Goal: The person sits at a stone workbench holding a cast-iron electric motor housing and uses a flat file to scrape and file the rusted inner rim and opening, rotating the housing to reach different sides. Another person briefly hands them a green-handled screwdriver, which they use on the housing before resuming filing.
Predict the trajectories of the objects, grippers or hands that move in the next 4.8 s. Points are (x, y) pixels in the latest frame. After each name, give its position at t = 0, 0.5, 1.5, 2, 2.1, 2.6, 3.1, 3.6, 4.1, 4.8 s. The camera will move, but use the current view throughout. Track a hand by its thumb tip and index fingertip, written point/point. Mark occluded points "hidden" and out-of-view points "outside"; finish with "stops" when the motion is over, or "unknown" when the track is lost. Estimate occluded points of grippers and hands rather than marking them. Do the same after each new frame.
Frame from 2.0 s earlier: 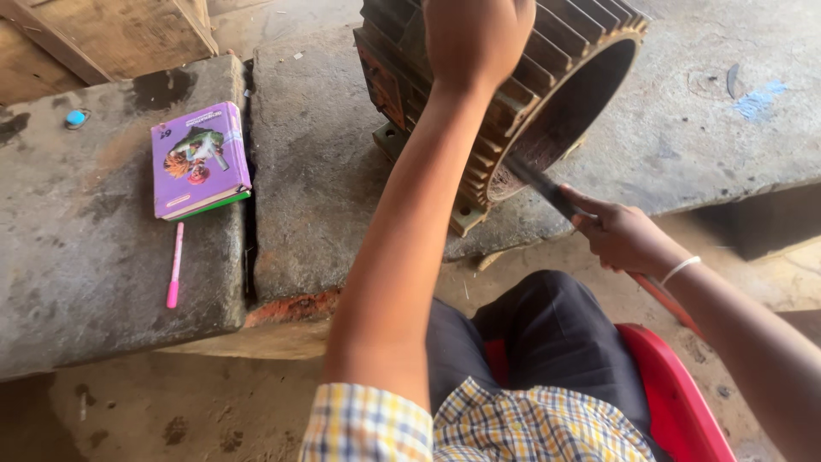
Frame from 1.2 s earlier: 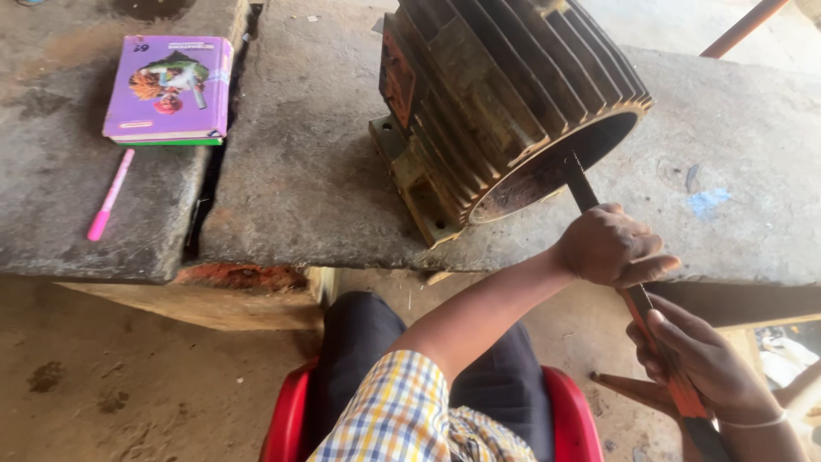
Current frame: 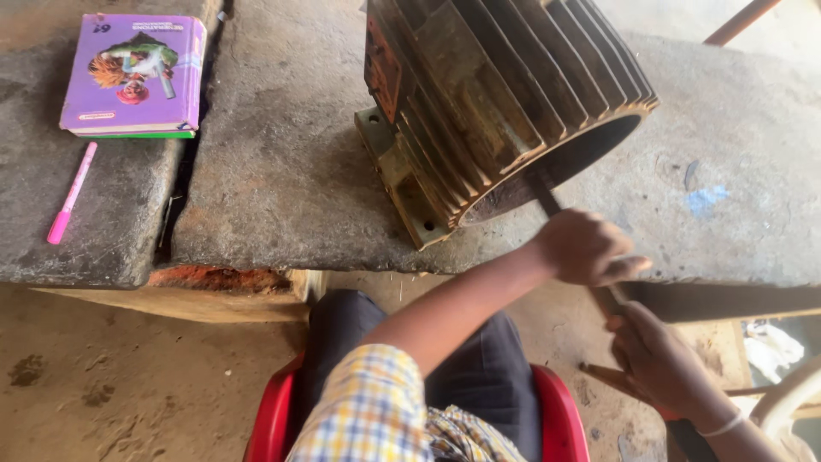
long flat metal file blade with orange stripe: (612, 309) (614, 326) (538, 332) (555, 314) (542, 324) (524, 343) (528, 347) (533, 328) (562, 311) (537, 322)
left hand: (643, 262)/(593, 262) (637, 270)/(599, 269) (552, 266)/(527, 274) (577, 258)/(555, 266) (559, 263)/(533, 271) (538, 276)/(506, 283) (543, 286)/(515, 290) (534, 285)/(507, 290) (563, 270)/(538, 280) (534, 277)/(508, 283)
right hand: (617, 328)/(615, 330) (606, 338)/(606, 346) (540, 330)/(540, 349) (548, 319)/(554, 325) (537, 324)/(540, 342) (528, 345)/(530, 365) (529, 359)/(535, 339) (527, 339)/(522, 308) (548, 332)/(548, 304) (526, 328)/(524, 293)

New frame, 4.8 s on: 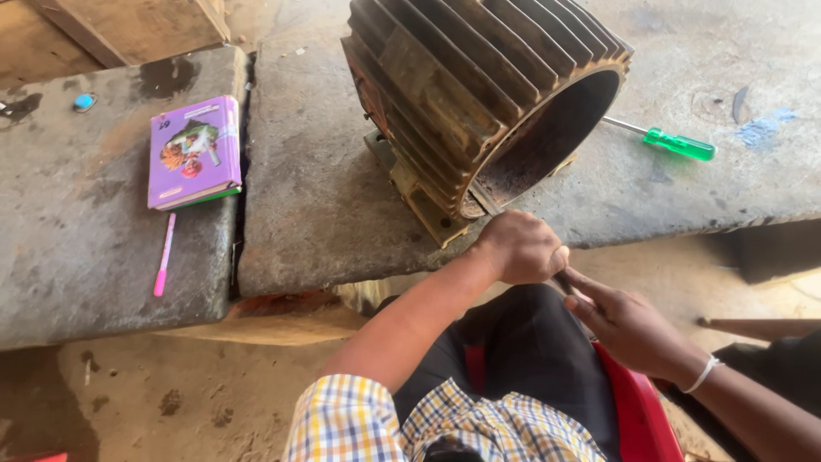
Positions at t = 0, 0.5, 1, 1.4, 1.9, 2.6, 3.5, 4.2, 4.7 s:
long flat metal file blade with orange stripe: (579, 295) (577, 291) (615, 269) (657, 244) (675, 319) (575, 322) (591, 316) (574, 321) (554, 327)
left hand: (564, 251)/(542, 262) (568, 249)/(540, 261) (604, 230)/(581, 235) (648, 205)/(630, 204) (699, 286)/(684, 273) (574, 275)/(523, 286) (591, 284)/(544, 278) (560, 270)/(538, 266) (546, 286)/(509, 275)
right hand: (565, 303)/(562, 269) (569, 298)/(566, 266) (597, 284)/(598, 247) (637, 265)/(636, 215) (676, 313)/(665, 315) (584, 329)/(561, 300) (591, 326)/(578, 299) (569, 332)/(553, 284) (563, 323)/(552, 340)

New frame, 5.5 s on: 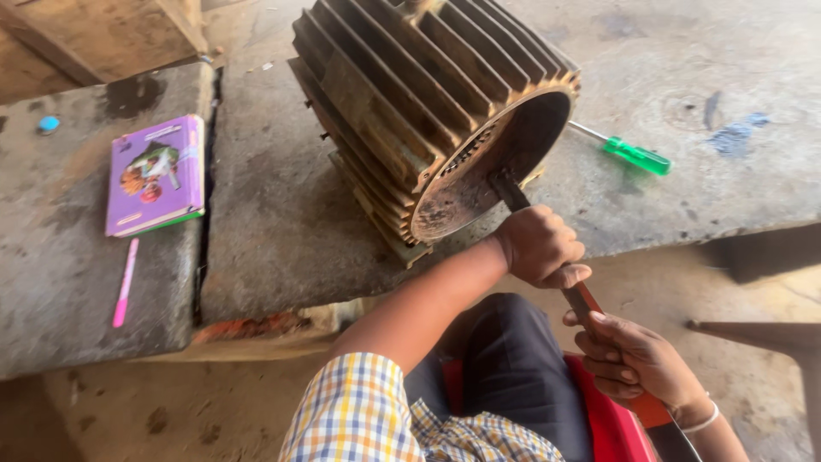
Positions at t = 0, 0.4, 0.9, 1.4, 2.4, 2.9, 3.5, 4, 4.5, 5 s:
long flat metal file blade with orange stripe: (589, 309) (617, 302) (528, 334) (566, 302) (622, 360) (649, 383) (669, 367) (682, 417) (636, 392) (601, 370)
left hand: (583, 275)/(555, 259) (623, 265)/(590, 246) (512, 289)/(490, 284) (551, 253)/(529, 253) (652, 325)/(614, 313) (694, 350)/(652, 341) (699, 338)/(659, 324) (704, 396)/(667, 378) (679, 355)/(637, 346) (641, 361)/(586, 339)
right hand: (599, 318)/(567, 325) (629, 312)/(594, 320) (544, 329)/(532, 351) (575, 297)/(559, 318) (636, 358)/(630, 388) (670, 401)/(651, 430) (655, 380)/(667, 403) (669, 442)/(661, 447) (654, 421)/(644, 439) (634, 401)/(607, 414)

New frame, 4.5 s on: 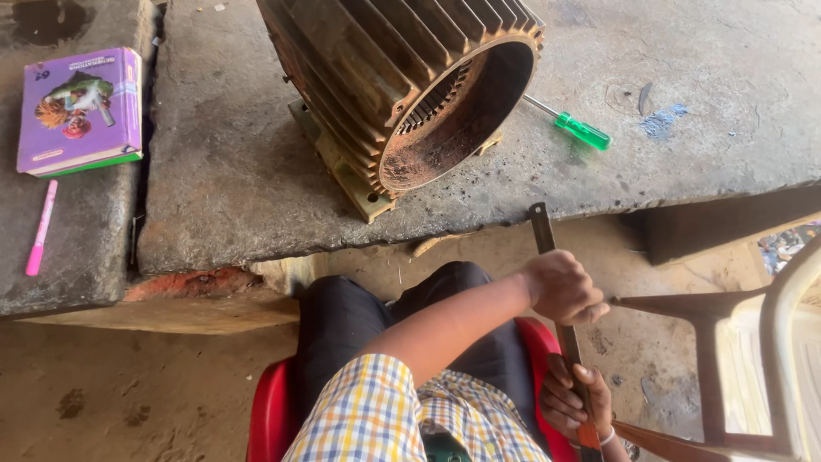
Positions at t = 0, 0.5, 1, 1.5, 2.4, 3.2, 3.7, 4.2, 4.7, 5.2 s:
long flat metal file blade with orange stripe: (568, 343) (541, 321) (486, 281) (548, 244) (515, 274) (594, 293) (567, 343) (586, 341) (541, 345) (379, 334)
left hand: (604, 308)/(570, 303) (576, 308)/(529, 293) (475, 240)/(442, 245) (542, 201)/(527, 200) (515, 242)/(495, 244) (622, 275)/(589, 264) (597, 322)/(564, 316) (607, 327)/(581, 309) (557, 342)/(540, 329) (374, 307)/(357, 317)
right hand: (581, 366)/(572, 383) (566, 347)/(543, 362) (492, 280)/(482, 291) (556, 245)/(542, 257) (522, 278)/(511, 295) (613, 305)/(588, 326) (580, 348)/(568, 379) (579, 350)/(577, 364) (544, 368)/(534, 352) (408, 348)/(409, 352)

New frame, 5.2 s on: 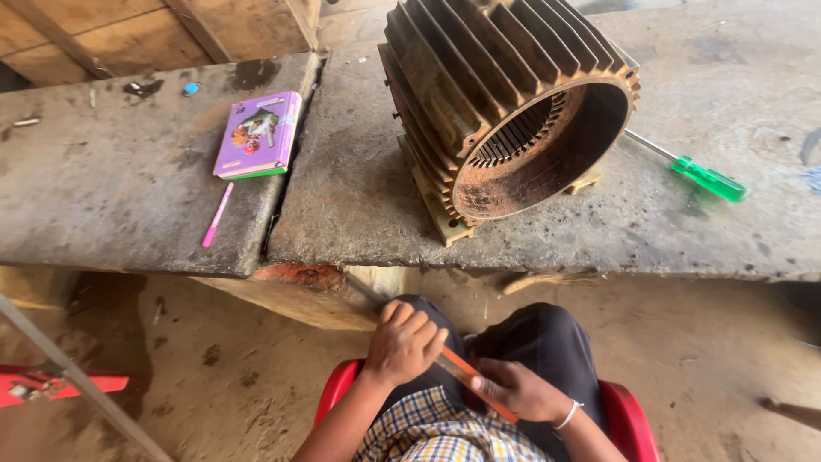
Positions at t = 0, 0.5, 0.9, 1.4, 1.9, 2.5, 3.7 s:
long flat metal file blade with orange stripe: (449, 361) (459, 361) (459, 357) (453, 360) (456, 360) (507, 362) (719, 138)
left hand: (447, 332)/(430, 338) (451, 331)/(438, 335) (455, 332)/(441, 337) (451, 335)/(434, 346) (457, 346)/(442, 346) (482, 368)/(491, 353) (472, 158)/(446, 98)
right hand: (476, 383)/(478, 388) (475, 387)/(469, 370) (474, 383)/(476, 371) (469, 390)/(467, 369) (479, 388)/(471, 378) (511, 384)/(510, 357) (729, 140)/(747, 108)

